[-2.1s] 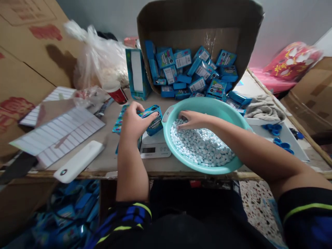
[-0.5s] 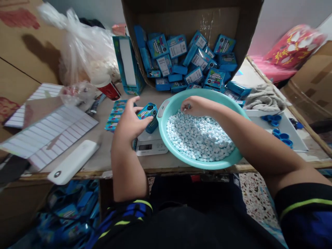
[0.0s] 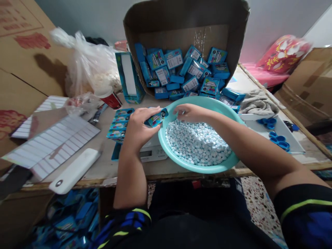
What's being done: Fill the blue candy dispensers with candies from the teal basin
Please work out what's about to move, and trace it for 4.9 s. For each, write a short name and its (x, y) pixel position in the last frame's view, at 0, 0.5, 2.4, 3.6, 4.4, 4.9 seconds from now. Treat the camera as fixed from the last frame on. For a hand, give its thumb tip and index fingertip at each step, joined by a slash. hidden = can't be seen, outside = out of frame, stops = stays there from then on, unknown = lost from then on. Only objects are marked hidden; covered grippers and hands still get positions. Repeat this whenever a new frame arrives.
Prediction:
blue candy dispenser: (156, 118) (165, 117) (140, 112) (147, 125) (149, 111) (159, 116)
left hand: (162, 125)/(163, 110) (171, 125)/(171, 110) (145, 115)/(134, 110) (134, 112)/(134, 107) (148, 120)/(148, 104) (151, 122)/(162, 109)
right hand: (178, 117)/(172, 116) (167, 109)/(168, 116) unknown

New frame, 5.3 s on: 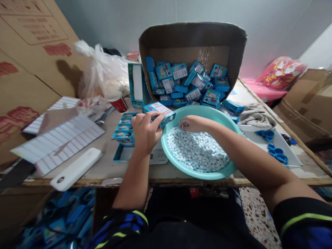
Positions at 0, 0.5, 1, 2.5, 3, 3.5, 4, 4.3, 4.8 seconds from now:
blue candy dispenser: (160, 114) (158, 115) (147, 122) (147, 128) stops
left hand: (157, 125)/(165, 114) (155, 124)/(162, 113) (147, 127)/(146, 115) (136, 116)/(133, 110) (140, 116)/(138, 112) (186, 142)/(185, 139) (181, 141)/(185, 144) (175, 132)/(179, 134) (168, 127)/(168, 127)
right hand: (183, 129)/(179, 130) (183, 129)/(178, 129) (180, 135)/(178, 128) (184, 138)/(182, 134) (185, 137)/(184, 136) (190, 129)/(185, 129) (189, 128)/(186, 127) stops

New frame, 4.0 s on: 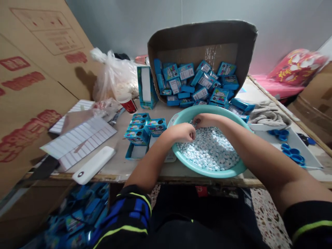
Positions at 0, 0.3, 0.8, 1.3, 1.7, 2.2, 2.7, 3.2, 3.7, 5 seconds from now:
left hand: (189, 139)/(193, 142) (184, 130)/(188, 132) (177, 124)/(177, 124) (162, 119)/(161, 119) (160, 121)/(162, 121) (159, 115)/(163, 113) (179, 131)/(185, 129) unknown

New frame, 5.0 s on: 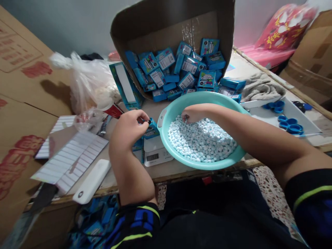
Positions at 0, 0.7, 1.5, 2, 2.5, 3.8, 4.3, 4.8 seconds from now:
blue candy dispenser: (151, 129) (151, 129) (151, 129) (151, 129) (151, 129) (151, 129) (148, 133) (145, 138)
left hand: (145, 125)/(149, 123) (149, 117)/(153, 114) (154, 114)/(150, 122) (146, 121)/(150, 118) (147, 117)/(149, 117) (148, 120)/(151, 115) (168, 124)/(167, 119) (153, 138)/(147, 130)
right hand: (189, 123)/(184, 124) (188, 123)/(187, 124) (182, 123)/(188, 123) (185, 123)/(187, 123) (183, 123)/(189, 123) (186, 122)/(184, 123) (180, 123)/(189, 122) (183, 122)/(191, 122)

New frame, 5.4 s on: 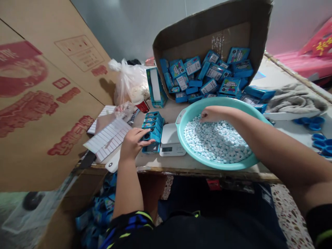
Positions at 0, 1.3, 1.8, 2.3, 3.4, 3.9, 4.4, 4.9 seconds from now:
blue candy dispenser: (149, 143) (149, 133) stops
blue candy dispenser: (181, 98) (183, 93) (184, 86) (191, 97) (191, 103) (196, 108) (193, 106) (195, 105)
left hand: (153, 139)/(151, 131) (181, 96)/(180, 88) (182, 94)/(181, 83) (190, 103)/(175, 91) (196, 110)/(190, 101) (197, 116)/(196, 104) (199, 114)/(191, 96) (198, 114)/(193, 97)

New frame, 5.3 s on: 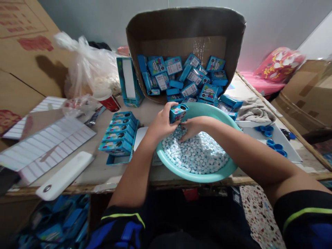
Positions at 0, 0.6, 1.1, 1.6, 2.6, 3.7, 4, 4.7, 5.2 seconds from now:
blue candy dispenser: (178, 113) (180, 117) (180, 116) (176, 115) (181, 122) (178, 124) stops
left hand: (179, 122)/(179, 105) (180, 126)/(182, 110) (180, 126)/(181, 110) (178, 124)/(175, 108) (182, 130)/(182, 115) (182, 125)/(177, 115) (181, 123)/(179, 114) (180, 123)/(177, 115) (177, 122)/(173, 113)
right hand: (181, 142)/(180, 130) (187, 152)/(179, 139) (187, 148)/(182, 141) (180, 120)/(182, 119) (183, 90)/(186, 96) (181, 92)/(187, 101) (180, 90)/(187, 104) (183, 86)/(184, 103) (185, 85)/(178, 101)

